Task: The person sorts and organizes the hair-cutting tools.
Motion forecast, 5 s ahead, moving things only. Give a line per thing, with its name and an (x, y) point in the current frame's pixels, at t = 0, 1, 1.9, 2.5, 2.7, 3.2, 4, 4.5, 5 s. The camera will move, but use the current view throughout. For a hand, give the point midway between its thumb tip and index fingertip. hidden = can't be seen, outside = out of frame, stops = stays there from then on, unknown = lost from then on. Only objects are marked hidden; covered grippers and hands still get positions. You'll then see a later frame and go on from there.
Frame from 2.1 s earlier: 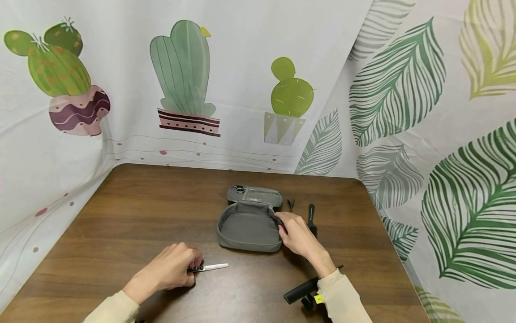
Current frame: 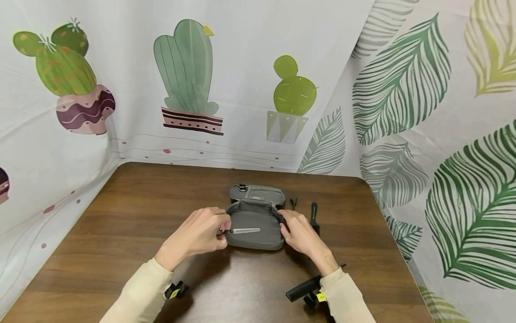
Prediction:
silver scissors with black finger rings: (233, 231) (246, 222) (255, 224) (258, 225) (258, 225) (260, 221) (261, 217) (259, 219) (258, 223)
left hand: (215, 234) (228, 225) (239, 227) (241, 228) (241, 227) (244, 223) (243, 215) (240, 218) (239, 225)
right hand: (274, 216) (256, 221) (256, 225) (256, 226) (256, 226) (259, 222) (262, 219) (261, 220) (258, 223)

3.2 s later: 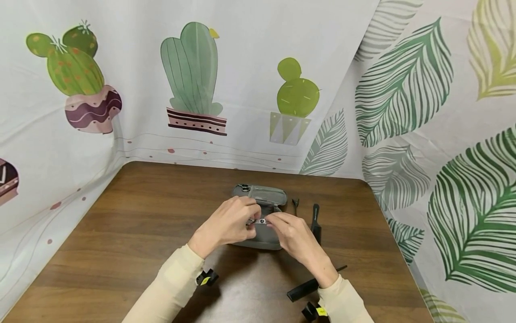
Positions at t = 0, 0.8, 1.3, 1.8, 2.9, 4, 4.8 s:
left hand: (246, 222) (246, 214) (243, 217) (241, 224) (231, 232) (240, 215) (245, 210)

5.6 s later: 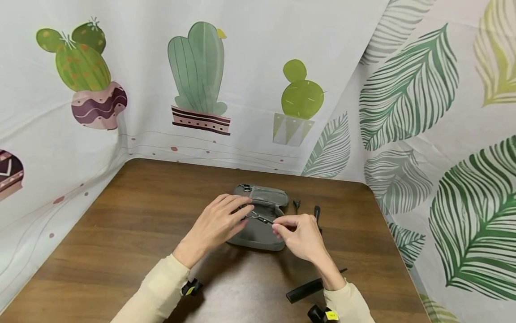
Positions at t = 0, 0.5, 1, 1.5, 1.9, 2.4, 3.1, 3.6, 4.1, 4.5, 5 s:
silver scissors with black finger rings: (261, 219) (261, 220) (261, 218) (250, 212) (240, 207) (235, 201) (231, 193) (228, 189) stops
left hand: (245, 213) (244, 213) (242, 212) (230, 208) (222, 205) (216, 202) (215, 194) (213, 191) stops
right hand: (268, 225) (266, 225) (266, 219) (274, 208) (278, 209) (279, 214) (278, 217) stops

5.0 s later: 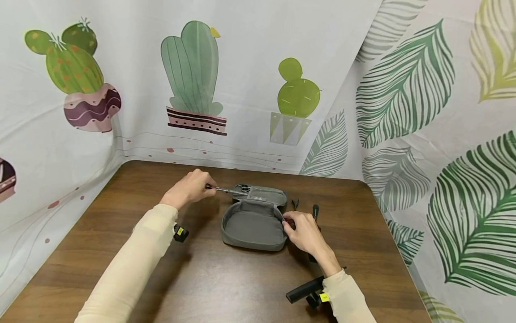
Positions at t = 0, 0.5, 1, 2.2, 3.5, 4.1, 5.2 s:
silver scissors with black finger rings: (226, 190) (227, 192) (227, 192) (235, 193) (244, 194) (250, 195) (252, 196)
left hand: (211, 190) (212, 191) (213, 190) (225, 191) (235, 192) (240, 192) (243, 192)

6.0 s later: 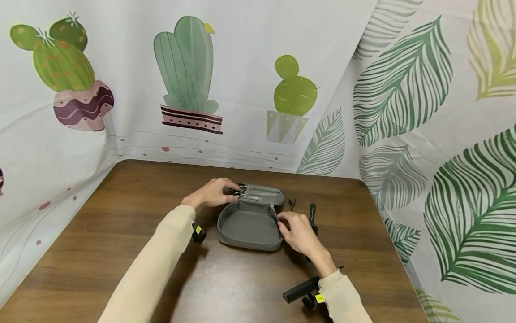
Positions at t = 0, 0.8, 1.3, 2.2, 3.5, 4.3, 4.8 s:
left hand: (234, 194) (236, 193) (237, 193) (237, 192) (219, 214) stops
right hand: (272, 219) (271, 219) (271, 219) (272, 218) (272, 218) (282, 214) (289, 212)

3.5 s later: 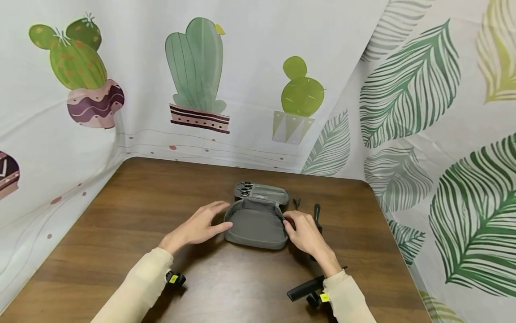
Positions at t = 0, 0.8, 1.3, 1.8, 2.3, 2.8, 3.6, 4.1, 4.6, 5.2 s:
long black hair clip: (297, 205) (297, 205) (297, 205) (297, 211) (298, 210) (301, 205) (271, 210) (261, 218) (259, 222) (259, 217)
left hand: (225, 212) (226, 215) (226, 215) (226, 215) (226, 215) (226, 215) (228, 214) (235, 210) (244, 217) (243, 214)
right hand: (277, 218) (287, 213) (293, 212) (292, 219) (296, 222) (300, 215) (276, 220) (266, 225) (266, 228) (265, 221)

